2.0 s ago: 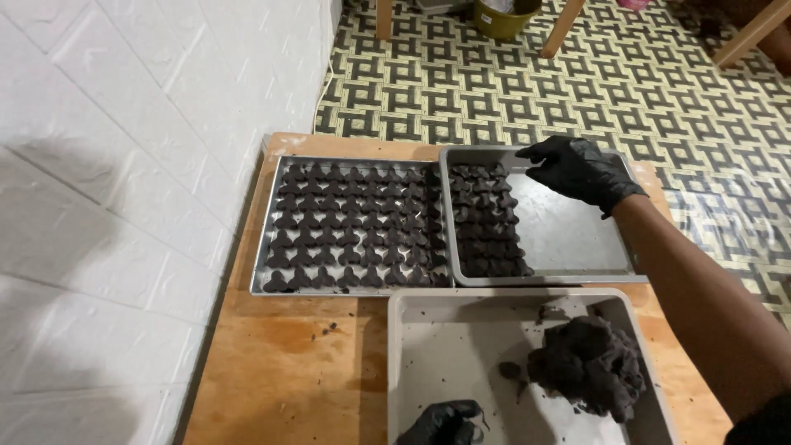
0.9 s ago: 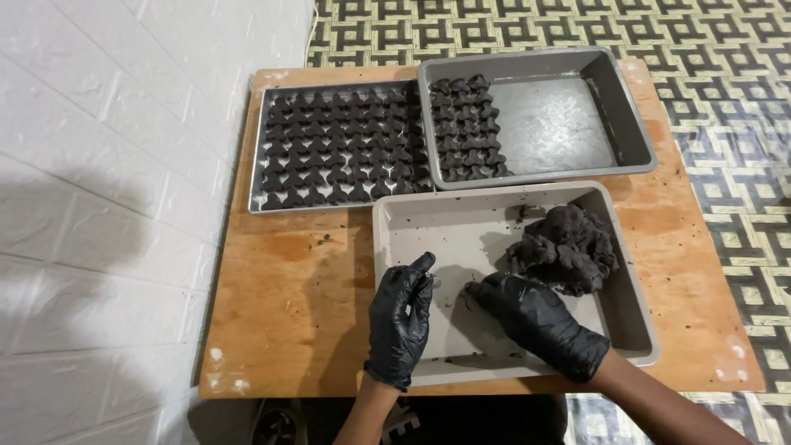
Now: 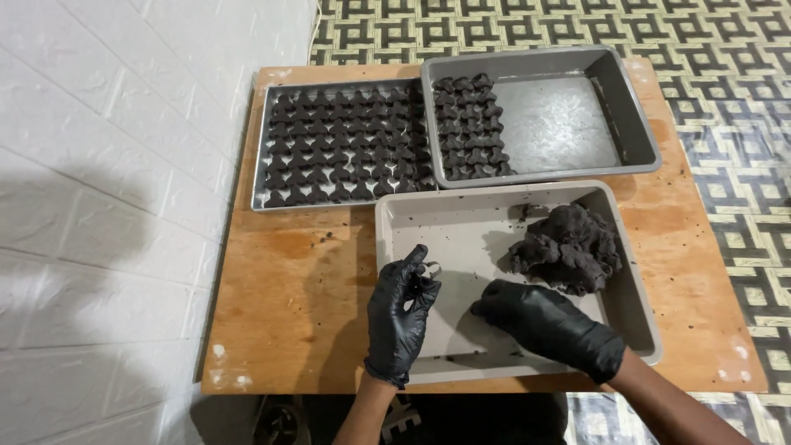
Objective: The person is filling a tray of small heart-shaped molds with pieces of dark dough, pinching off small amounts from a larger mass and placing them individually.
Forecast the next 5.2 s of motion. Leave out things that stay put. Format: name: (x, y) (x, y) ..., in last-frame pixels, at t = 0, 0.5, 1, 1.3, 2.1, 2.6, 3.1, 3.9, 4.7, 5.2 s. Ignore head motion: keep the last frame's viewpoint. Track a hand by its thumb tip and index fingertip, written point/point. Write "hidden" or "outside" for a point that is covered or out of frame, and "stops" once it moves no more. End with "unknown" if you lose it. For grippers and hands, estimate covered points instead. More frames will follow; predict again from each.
small metal dough cutter: (429, 271) (467, 291) (466, 294) hidden hidden (465, 304) (466, 301) hidden hidden (461, 305)
small piece of dark dough: hidden (515, 302) (484, 303) hidden hidden (468, 301) (468, 299) hidden hidden (466, 304)
left hand: (431, 283)/(422, 252) (469, 306)/(466, 269) (460, 310)/(460, 275) (465, 312)/(460, 281) (466, 313)/(461, 293) (467, 311)/(459, 287) (465, 309)/(461, 289) (466, 316)/(459, 295) (475, 334)/(467, 306) (478, 352)/(451, 314)
right hand: (487, 316)/(469, 312) (517, 306)/(508, 289) (475, 310)/(477, 283) (465, 309)/(458, 293) (467, 307)/(463, 298) (476, 313)/(486, 299) (469, 311)/(476, 297) (470, 306)/(471, 296) (485, 319)/(465, 290) (485, 303)/(451, 286)

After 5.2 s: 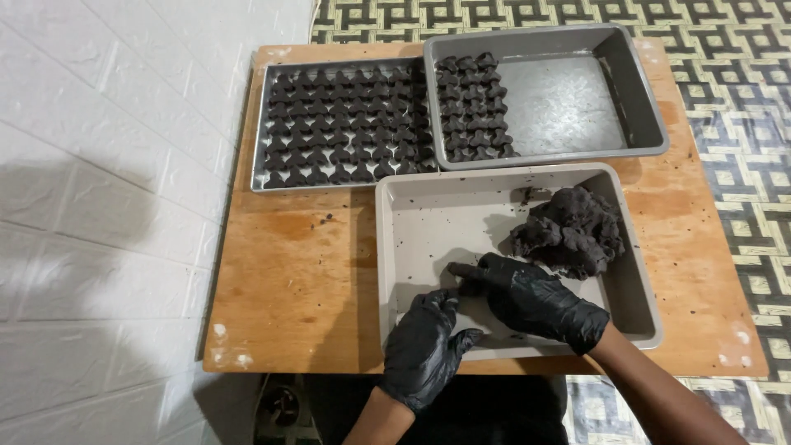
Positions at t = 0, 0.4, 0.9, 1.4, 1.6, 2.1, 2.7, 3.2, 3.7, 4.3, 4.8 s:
left hand: (480, 336)/(453, 298) (479, 337)/(452, 294) (458, 312)/(458, 285) (460, 309)/(454, 295) (462, 316)/(454, 301) (472, 327)/(454, 288) (470, 331)/(454, 295) (492, 337)/(461, 283) (497, 337)/(467, 280) (489, 326)/(471, 285) (480, 326)/(456, 284)
right hand: (488, 287)/(453, 269) (492, 303)/(459, 282) (466, 295)/(458, 279) (476, 291)/(457, 280) (493, 290)/(471, 273) (493, 297)/(470, 277) (468, 312)/(460, 294) (490, 314)/(473, 286) (553, 222)/(530, 235) (511, 275)/(509, 256) (476, 292)/(461, 281)

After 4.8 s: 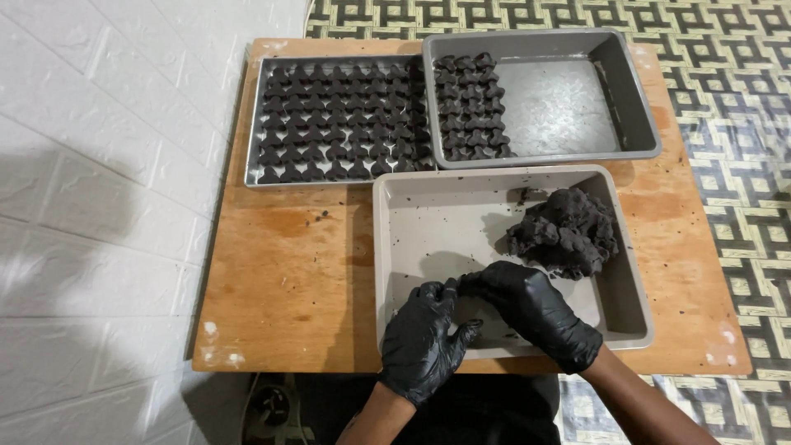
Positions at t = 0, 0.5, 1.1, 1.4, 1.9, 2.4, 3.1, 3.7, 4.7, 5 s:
left hand: (476, 326)/(452, 284) (485, 327)/(471, 281) (495, 336)/(470, 279) (482, 331)/(452, 293) (479, 327)/(455, 288) (480, 324)/(466, 273) (476, 330)/(458, 278) (476, 338)/(452, 297) (479, 337)/(450, 285) (480, 331)/(460, 279)
right hand: (473, 292)/(459, 281) (490, 296)/(465, 281) (477, 275)/(471, 264) (471, 277)/(463, 271) (474, 268)/(468, 267) (485, 293)/(488, 283) (469, 293)/(465, 286) (491, 306)/(457, 283) (489, 301)/(468, 279) (510, 294)/(480, 282)

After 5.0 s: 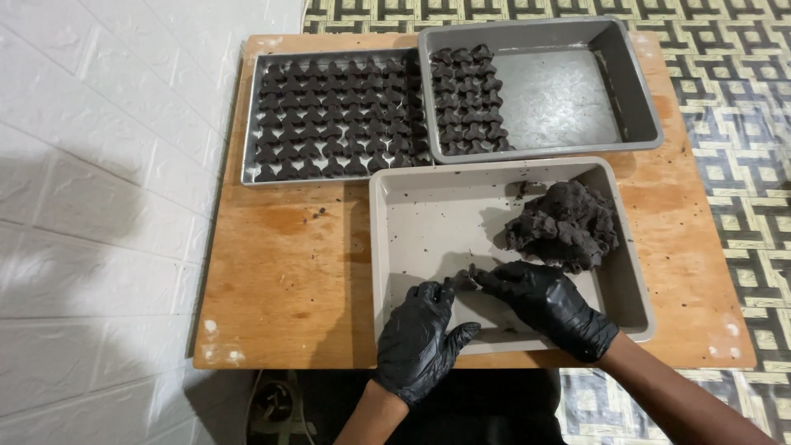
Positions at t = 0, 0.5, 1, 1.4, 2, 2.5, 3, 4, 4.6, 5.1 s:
small metal dough cutter: (461, 283) (458, 284) (460, 282) (457, 284) (457, 285) (451, 295) (452, 292) hidden hidden (453, 287)
left hand: (478, 327)/(458, 275) (473, 327)/(452, 280) (471, 326)/(447, 288) (462, 316)/(447, 291) (459, 312)/(440, 280) (458, 312)/(441, 280) (460, 315)/(452, 295) (463, 318)/(451, 303) (463, 318)/(452, 303) (476, 337)/(448, 283)
right hand: (509, 290)/(478, 278) (512, 286)/(461, 279) (505, 276)/(459, 264) (502, 278)/(458, 270) (465, 275)/(460, 280) (464, 290)/(450, 286) (475, 289)/(453, 277) (468, 288)/(450, 271) (468, 297)/(439, 281) (483, 297)/(459, 277)

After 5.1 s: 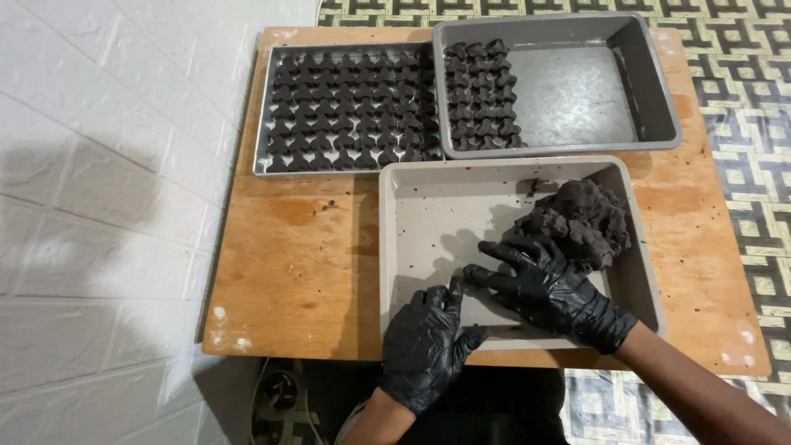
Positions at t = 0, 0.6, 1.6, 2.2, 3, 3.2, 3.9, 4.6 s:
left hand: (484, 333)/(457, 279) (483, 325)/(449, 278) (473, 295)/(465, 273) (474, 290)/(463, 274) (480, 286)/(459, 275) (478, 283)/(462, 283) (478, 289)/(469, 287) (474, 299)/(463, 282)
right hand: (492, 294)/(469, 273) (487, 300)/(461, 272) (486, 304)/(478, 285) (487, 306)/(474, 260) (490, 292)/(485, 260) (485, 298)/(480, 270) (491, 295)/(482, 278) (475, 280)/(479, 266)

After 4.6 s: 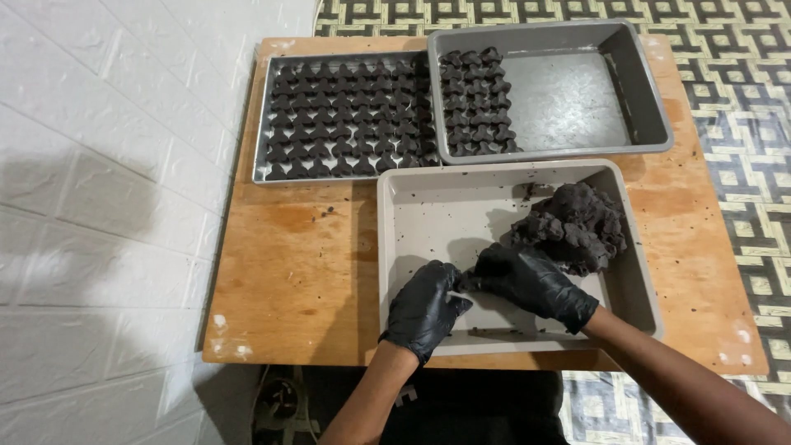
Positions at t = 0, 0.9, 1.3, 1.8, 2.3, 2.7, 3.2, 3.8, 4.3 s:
left hand: (470, 303)/(458, 286) (469, 303)/(444, 249) (465, 295)/(441, 245) (467, 302)/(452, 260) (466, 298)/(454, 272) (452, 291)/(451, 281) (446, 287)/(440, 270) (450, 286)/(438, 278) (455, 289)/(449, 278)
right hand: (470, 285)/(474, 271) (467, 279)/(451, 264) (460, 307)/(447, 286) (485, 301)/(466, 266) (485, 304)/(469, 258) (472, 288)/(470, 270) (469, 294)/(465, 263) (463, 288)/(465, 279) (474, 285)/(463, 272)

